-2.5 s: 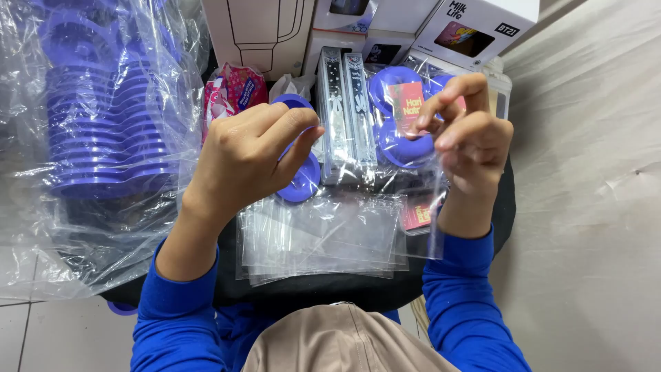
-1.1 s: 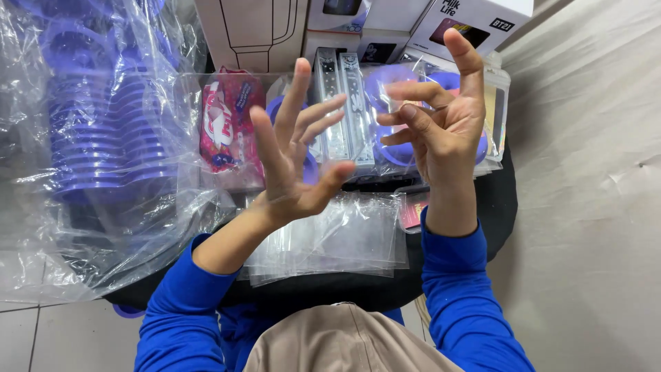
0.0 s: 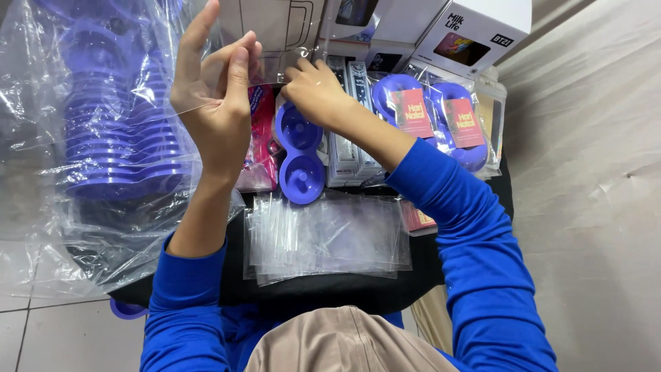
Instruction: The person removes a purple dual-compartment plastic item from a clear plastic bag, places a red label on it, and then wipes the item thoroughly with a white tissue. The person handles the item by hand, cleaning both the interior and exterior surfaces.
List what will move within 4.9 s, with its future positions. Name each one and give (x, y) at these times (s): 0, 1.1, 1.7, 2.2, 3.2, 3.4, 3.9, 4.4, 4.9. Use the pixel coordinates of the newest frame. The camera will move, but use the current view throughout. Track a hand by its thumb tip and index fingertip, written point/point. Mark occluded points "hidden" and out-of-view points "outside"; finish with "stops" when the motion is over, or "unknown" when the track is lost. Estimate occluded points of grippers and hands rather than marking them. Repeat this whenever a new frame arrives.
purple double donut mold: (299, 153) (405, 70) (378, 68) (371, 67) (325, 68) (334, 67) (317, 69) (326, 66) (337, 66)
clear plastic bag: (248, 52) (263, 74) (282, 65) (287, 56) (297, 57) (305, 56) (295, 51) (277, 53) (283, 54)
left hand: (244, 50)/(212, 7) (288, 80)/(276, 50) (308, 92)/(298, 50) (322, 125)/(296, 39) (319, 121)/(292, 76) (324, 137)/(285, 54) (295, 82)/(271, 53) (269, 64)/(203, 4) (302, 92)/(226, 4)
right hand: (301, 94)/(295, 102) (461, 73)/(469, 83) (433, 87)/(442, 92) (440, 103)/(441, 107) (397, 103)/(395, 101) (402, 104)/(403, 102) (385, 110)/(389, 105) (390, 105)/(396, 106) (404, 99)/(408, 92)

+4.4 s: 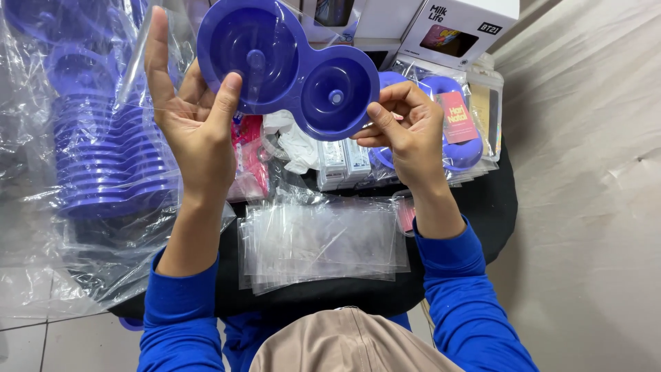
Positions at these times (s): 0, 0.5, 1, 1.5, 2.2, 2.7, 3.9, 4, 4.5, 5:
purple double donut mold: (289, 72) (300, 71) (305, 76) (301, 77) (275, 87) (284, 107) (298, 140) (297, 141) (288, 127) (273, 93)
clear plastic bag: (243, 62) (248, 63) (239, 79) (243, 75) (244, 74) (258, 74) (270, 118) (269, 119) (271, 114) (268, 89)
left hand: (237, 74)/(158, 20) (271, 100)/(184, 17) (255, 103)/(111, 37) (262, 108)/(150, 25) (235, 89)/(198, 34) (235, 96)/(240, 69) (279, 133)/(280, 92) (279, 134)/(280, 93) (259, 108)/(257, 68) (228, 73)/(228, 52)
right hand: (368, 106)/(375, 105) (383, 98)/(387, 90) (392, 95)/(394, 88) (388, 96)/(388, 92) (354, 124)/(357, 114) (358, 155)/(371, 110) (351, 139)/(358, 139) (351, 142)/(356, 139) (374, 123)/(354, 127) (351, 138)/(356, 125)

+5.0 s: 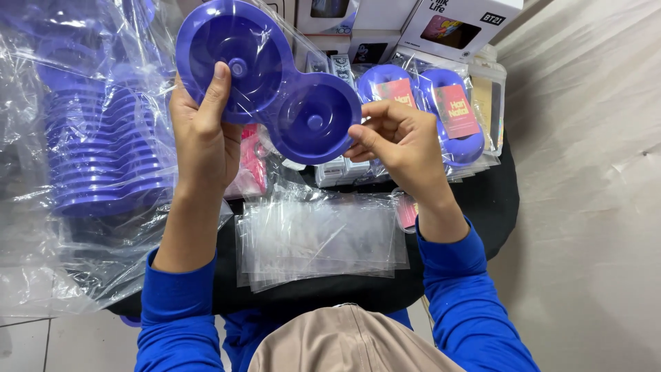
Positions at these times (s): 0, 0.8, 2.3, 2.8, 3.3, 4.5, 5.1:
purple double donut mold: (268, 87) (274, 73) (280, 57) (283, 66) (280, 78) (285, 183) (273, 167)
clear plastic bag: (263, 83) (276, 69) (290, 57) (294, 63) (294, 76) (316, 182) (298, 165)
left hand: (221, 66)/(220, 44) (265, 105)/(260, 80) (243, 84)/(224, 54) (251, 92)/(242, 74) (255, 90)/(242, 68) (237, 190)/(236, 167) (211, 176)/(220, 158)
right hand: (350, 132)/(355, 119) (371, 106)/(372, 98) (434, 127)/(397, 76) (378, 103)/(376, 89) (387, 107)/(392, 100) (438, 201)/(441, 195) (406, 212)/(435, 195)

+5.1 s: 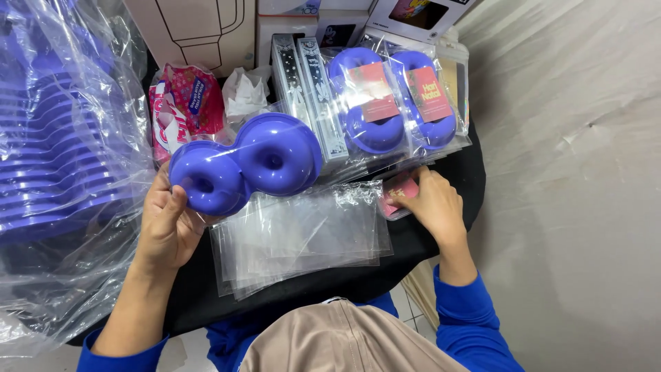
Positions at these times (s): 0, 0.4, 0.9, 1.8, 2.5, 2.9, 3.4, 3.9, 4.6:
purple double donut mold: (246, 167) (244, 167) (249, 183) (261, 189) (263, 191) (267, 189) (267, 188) (266, 190) (257, 173)
clear plastic bag: (274, 163) (274, 163) (277, 178) (292, 186) (291, 186) (292, 185) (292, 184) (291, 186) (284, 163)
red Hari Natal card: (400, 194) (400, 194) (448, 167) (342, 188) (275, 208) (272, 204) (284, 197) (274, 201) (262, 189)
left hand: (176, 184)/(184, 162) (175, 198)/(180, 166) (184, 211)/(187, 169) (202, 222)/(201, 177) (215, 227)/(211, 174) (221, 226)/(214, 174) (218, 225)/(212, 172) (216, 224)/(212, 173) (208, 219)/(194, 170)
right hand: (387, 202)/(413, 183) (414, 183)/(417, 183) (475, 156)/(478, 156) (384, 169)/(387, 165) (331, 187)/(335, 175) (332, 189)/(332, 179) (344, 184)/(339, 174) (352, 180)/(335, 179) (460, 121)/(419, 94)

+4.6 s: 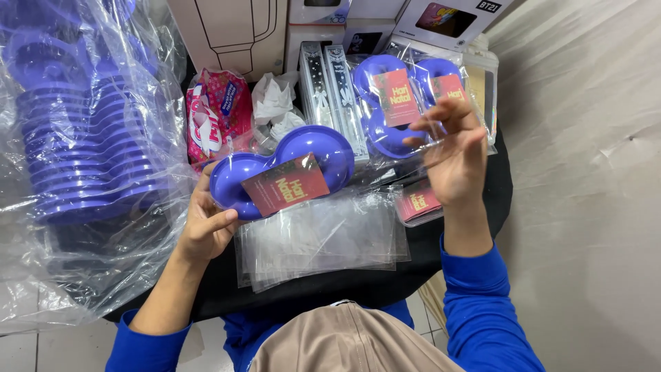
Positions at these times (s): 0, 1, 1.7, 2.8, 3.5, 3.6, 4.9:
purple double donut mold: (282, 172) (336, 207) (340, 206) (344, 211) (336, 211) (335, 211) (331, 216)
clear plastic bag: (308, 163) (334, 198) (341, 200) (345, 204) (336, 206) (335, 206) (331, 213)
red Hari Natal card: (286, 186) (342, 224) (347, 219) (348, 227) (343, 226) (342, 226) (335, 229)
left hand: (235, 213)/(224, 167) (307, 188)/(298, 175) (304, 170)/(302, 164) (295, 162)/(306, 169) (294, 168)/(303, 169) (293, 173)/(302, 169) (326, 212)/(315, 176)
right hand: (484, 128)/(443, 100) (351, 157)/(357, 121) (384, 151)/(379, 161) (396, 154)/(386, 161) (372, 160)/(371, 161) (371, 162)/(367, 160) (388, 169)/(369, 163)

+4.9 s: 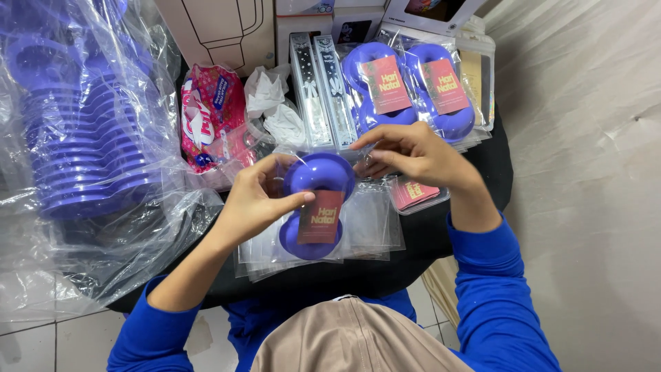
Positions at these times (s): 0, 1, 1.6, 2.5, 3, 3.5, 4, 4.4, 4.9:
purple double donut mold: (316, 205) (335, 152) (335, 163) (331, 168) (329, 156) (343, 98) (467, 72) (445, 86) (443, 86)
clear plastic bag: (316, 202) (335, 150) (335, 161) (331, 166) (329, 154) (337, 85) (467, 67) (445, 84) (444, 84)
red Hari Natal card: (320, 217) (335, 168) (335, 177) (334, 183) (334, 170) (353, 114) (472, 66) (452, 71) (453, 72)
left hand: (311, 200)/(301, 165) (333, 151)/(322, 121) (341, 166)/(327, 145) (343, 168)/(322, 154) (334, 147)/(314, 141) (311, 123)/(297, 120) (323, 135)/(323, 121) (316, 127)/(317, 115) (275, 102)/(278, 93)
right hand: (371, 155)/(351, 151) (377, 96)/(390, 96) (357, 106)/(361, 107) (350, 90)/(373, 114) (406, 54)/(390, 89) (349, 114)/(384, 21) (475, 55)/(488, 27) (452, 64)/(467, 45) (476, 48)/(500, 23)

